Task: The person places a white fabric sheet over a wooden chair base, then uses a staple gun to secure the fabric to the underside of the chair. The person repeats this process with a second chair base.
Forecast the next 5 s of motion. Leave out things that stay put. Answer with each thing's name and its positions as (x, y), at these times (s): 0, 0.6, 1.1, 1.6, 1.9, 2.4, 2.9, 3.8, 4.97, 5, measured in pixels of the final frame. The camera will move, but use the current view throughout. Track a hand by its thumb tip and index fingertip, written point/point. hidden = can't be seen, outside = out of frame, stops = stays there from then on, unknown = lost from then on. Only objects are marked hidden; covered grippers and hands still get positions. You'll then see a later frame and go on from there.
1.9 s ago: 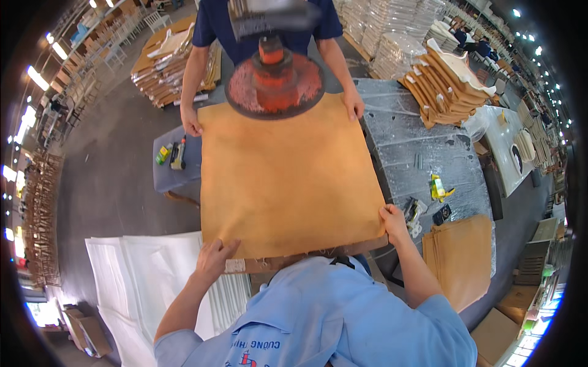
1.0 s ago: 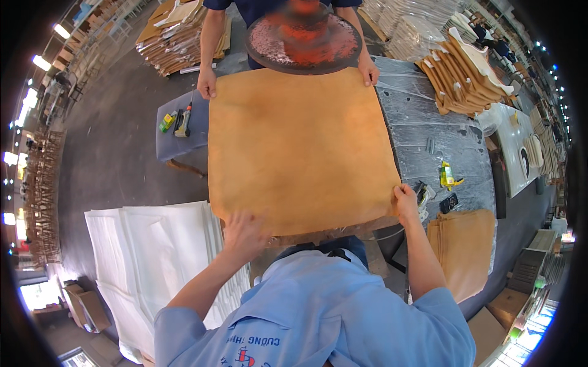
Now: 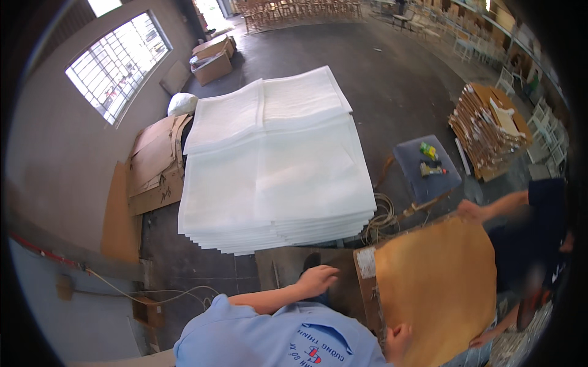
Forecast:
wooden seat board with white padding: (312, 174) (315, 175) (314, 181) (320, 179) (317, 171) (318, 120) (313, 101) (344, 89) (472, 261) (475, 266)
left hand: (337, 279)/(339, 269) (299, 175)/(291, 171) (308, 214)/(323, 198) (310, 205)/(324, 192) (311, 200)/(327, 188) (305, 115)/(305, 101) (290, 74)/(293, 66) outside (440, 228)/(453, 236) (442, 223)/(455, 231)
right hand: (389, 331)/(396, 333) (395, 334)/(399, 334) (390, 342)/(398, 340) (390, 343)/(396, 341) (391, 340)/(397, 339) (389, 337)/(395, 334) (389, 334)/(397, 330) (395, 192)/(388, 178) (462, 362)/(467, 340) (461, 365)/(466, 343)

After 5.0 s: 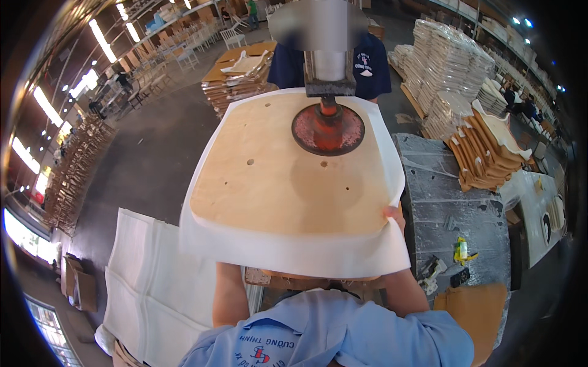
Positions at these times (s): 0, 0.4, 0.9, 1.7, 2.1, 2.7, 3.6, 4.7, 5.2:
wooden seat board with white padding: (294, 172) (314, 174) (325, 201) stops
left hand: (217, 210)/(237, 195) (217, 200)/(236, 191) (250, 228)/(254, 220) (259, 237)/(261, 232) (266, 241)/(255, 237) (259, 236)/(255, 236) (246, 227)/(254, 232) (252, 221)/(251, 229) (251, 220)/(250, 227)
right hand: (385, 208)/(363, 198) (400, 209)/(383, 199) (389, 227)/(384, 221) (380, 234)/(381, 231) (385, 239)/(394, 238) (380, 234)/(390, 237) (384, 235)/(394, 237) (391, 235)/(392, 238) (390, 233)/(388, 239)

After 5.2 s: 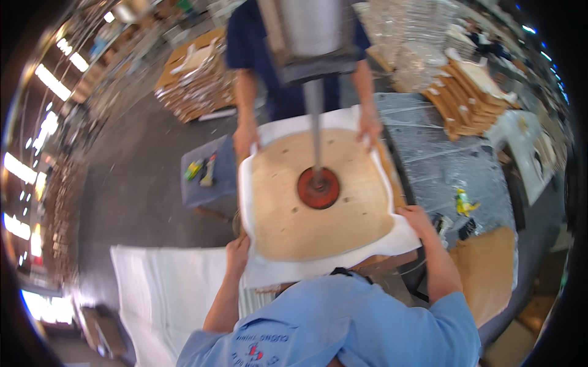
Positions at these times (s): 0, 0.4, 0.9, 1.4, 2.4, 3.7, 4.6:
tan leather sheet: (393, 179) (393, 179) (393, 179) (393, 179) (335, 270) (331, 270) (319, 261)
left hand: (248, 235)/(249, 242) (195, 217)/(201, 233) (297, 230)/(293, 206) (296, 231)/(298, 208) (386, 242)/(397, 248) (273, 269)/(272, 272) (254, 256)/(252, 273)
right hand: (396, 209)/(394, 214) (414, 192)/(417, 195) (350, 221)/(348, 197) (349, 221)/(349, 200) (388, 241)/(394, 256) (293, 277)/(288, 282) (271, 259)/(271, 275)

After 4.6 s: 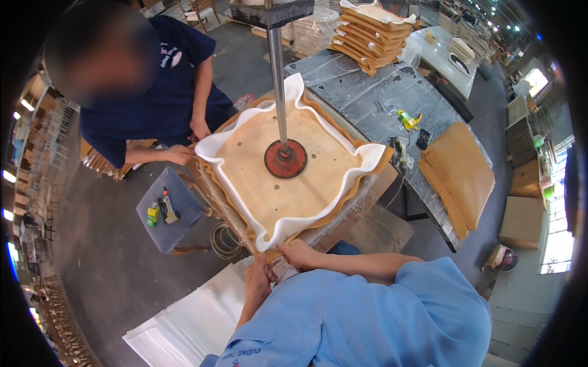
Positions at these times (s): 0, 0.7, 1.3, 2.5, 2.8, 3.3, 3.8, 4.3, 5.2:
tan leather sheet: (317, 225) (334, 215) (340, 205) (313, 161) (303, 161) (308, 165) (353, 196) (324, 133) (324, 133)
gray pneumatic staple gun: (401, 152) (401, 152) (401, 152) (401, 152) (396, 156) (405, 152) (414, 160) (406, 153) (388, 140)
left hand: (259, 252)/(267, 268) (320, 227)/(308, 221) (318, 230)/(310, 230) (336, 213)/(330, 207) (344, 201)/(342, 198) (341, 214)/(339, 201) (346, 212)/(345, 201) (405, 152)/(412, 156) (395, 141)/(392, 139)
right hand: (275, 246)/(284, 261) (333, 214)/(329, 211) (329, 220)/(329, 217) (389, 147)/(387, 144) (399, 155)/(405, 154) (403, 150)/(409, 147) (412, 158)/(419, 156) (416, 139)/(401, 143) (383, 121)/(383, 123)

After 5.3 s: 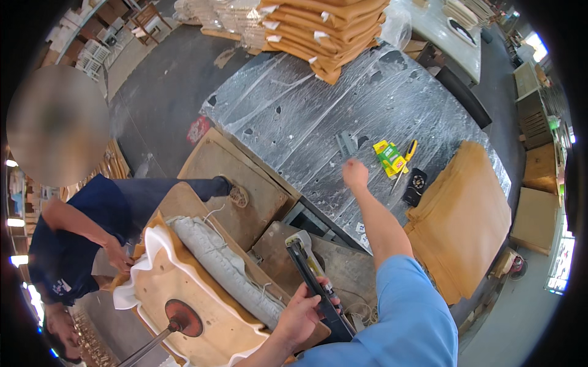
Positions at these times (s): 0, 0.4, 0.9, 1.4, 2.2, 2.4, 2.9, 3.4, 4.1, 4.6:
tan leather sheet: (207, 277) (207, 277) (207, 277) (207, 277) (207, 277) (207, 277) (243, 350) (270, 308) stops
gray pneumatic staple gun: (314, 277) (313, 269) (310, 282) (311, 364) outside outside outside (292, 364) (270, 338) (270, 341)
strip of metal staples: (342, 146) (346, 146) (329, 306) hidden hidden hidden hidden hidden hidden hidden
left hand: (319, 297)/(323, 280) (320, 285)/(324, 269) (320, 301)/(318, 270) outside/(315, 351) outside outside (269, 356)/(253, 347) (250, 327)/(248, 323) (254, 331)/(248, 324) (250, 328)/(247, 324)
right hand: (342, 164)/(346, 160) (343, 152)/(348, 149) (329, 295)/(324, 287) outside/(306, 366) outside outside outside (286, 366)/(285, 352) (255, 334)/(267, 331) (258, 338)/(270, 336)

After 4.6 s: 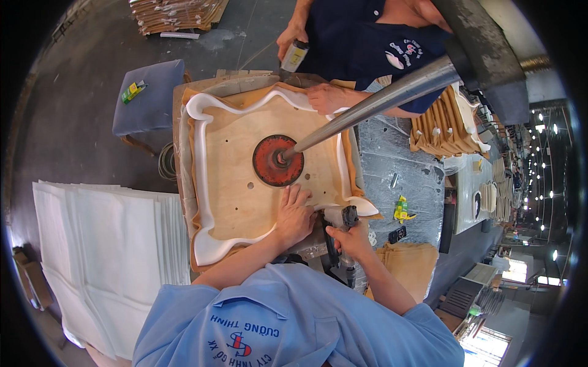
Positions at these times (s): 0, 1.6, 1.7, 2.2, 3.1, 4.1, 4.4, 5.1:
tan leather sheet: (317, 218) (285, 236) (283, 237) (276, 235) (309, 220) (320, 215) (318, 214) (311, 218)
gray pneumatic staple gun: (342, 234) (335, 229) (334, 231) (328, 244) (280, 246) (337, 240) (337, 236) (337, 230)
left hand: (315, 217)/(311, 213) (259, 246)/(254, 238) (256, 245)/(250, 240) (261, 234)/(251, 235) (263, 230)/(259, 231) (310, 225)/(305, 209) (309, 222)/(303, 210) (311, 217)/(308, 214)
right hand: (327, 228)/(331, 233) (318, 223)/(325, 224) (318, 225)/(326, 225) (312, 238)/(318, 241) (265, 245)/(276, 238) (327, 232)/(328, 231) (326, 231)/(328, 229) (323, 227)/(328, 228)

